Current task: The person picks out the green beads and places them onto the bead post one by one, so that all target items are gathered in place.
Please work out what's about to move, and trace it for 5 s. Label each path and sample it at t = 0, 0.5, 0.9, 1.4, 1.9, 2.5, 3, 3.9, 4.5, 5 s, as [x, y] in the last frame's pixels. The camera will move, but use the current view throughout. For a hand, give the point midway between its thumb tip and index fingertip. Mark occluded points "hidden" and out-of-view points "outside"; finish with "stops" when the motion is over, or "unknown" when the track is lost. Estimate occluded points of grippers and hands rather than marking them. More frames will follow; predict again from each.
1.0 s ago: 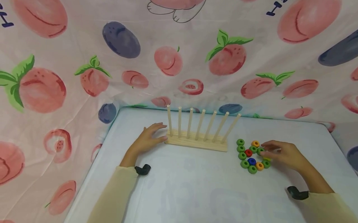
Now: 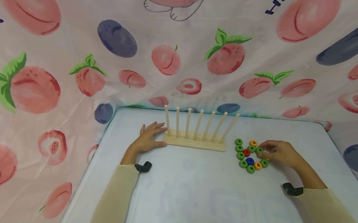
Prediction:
green wooden bead: [259, 151] [259, 143] [256, 137] [252, 128] [251, 120] [245, 111] [229, 107] [213, 109] [212, 113] [212, 112]
right hand: [257, 151] [258, 144] [256, 138] [252, 129] [250, 119] [245, 111] [230, 108] [216, 110] [214, 113] [215, 113]

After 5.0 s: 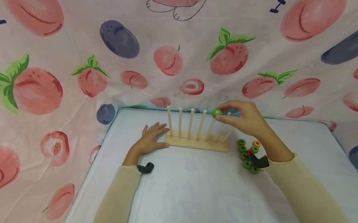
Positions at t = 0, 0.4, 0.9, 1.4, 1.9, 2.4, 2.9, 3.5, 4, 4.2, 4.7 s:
green wooden bead: [216, 113] [216, 114] [214, 116] [206, 140] stops
right hand: [218, 114] [217, 115] [216, 116] [217, 117] [218, 116] [231, 114] [245, 124] [246, 134] [243, 139] stops

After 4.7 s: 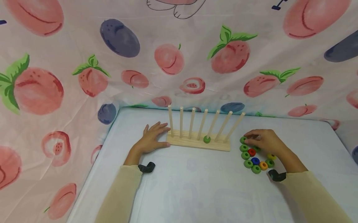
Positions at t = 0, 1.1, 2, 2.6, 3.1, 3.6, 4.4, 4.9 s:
green wooden bead: [244, 140] [246, 134] [246, 128] [248, 116] [247, 106] [237, 104] [223, 107] [221, 109]
right hand: [245, 139] [245, 134] [246, 128] [248, 115] [247, 106] [237, 103] [223, 107] [220, 108]

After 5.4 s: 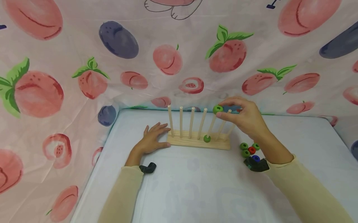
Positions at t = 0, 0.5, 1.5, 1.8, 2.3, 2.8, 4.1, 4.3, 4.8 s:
green wooden bead: [218, 110] [217, 111] [217, 112] [215, 116] [208, 136] stops
right hand: [218, 110] [217, 112] [217, 112] [217, 112] [218, 111] [234, 108] [259, 130] [258, 135] [257, 144]

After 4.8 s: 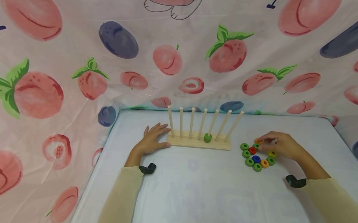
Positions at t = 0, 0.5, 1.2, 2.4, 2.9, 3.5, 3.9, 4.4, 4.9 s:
green wooden bead: [256, 147] [257, 146] [258, 143] [252, 127] [249, 114] [245, 103] [231, 102] [220, 107] [219, 110]
right hand: [257, 144] [257, 147] [257, 144] [251, 128] [247, 114] [242, 102] [230, 101] [219, 108] [218, 111]

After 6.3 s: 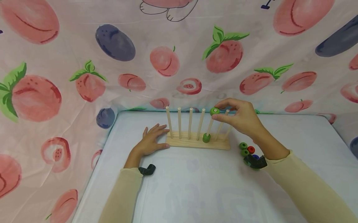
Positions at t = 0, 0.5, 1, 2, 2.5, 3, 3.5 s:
green wooden bead: [215, 111] [208, 132] stops
right hand: [214, 112] [215, 112] [217, 112] [245, 122] [246, 135] [244, 142] [244, 143]

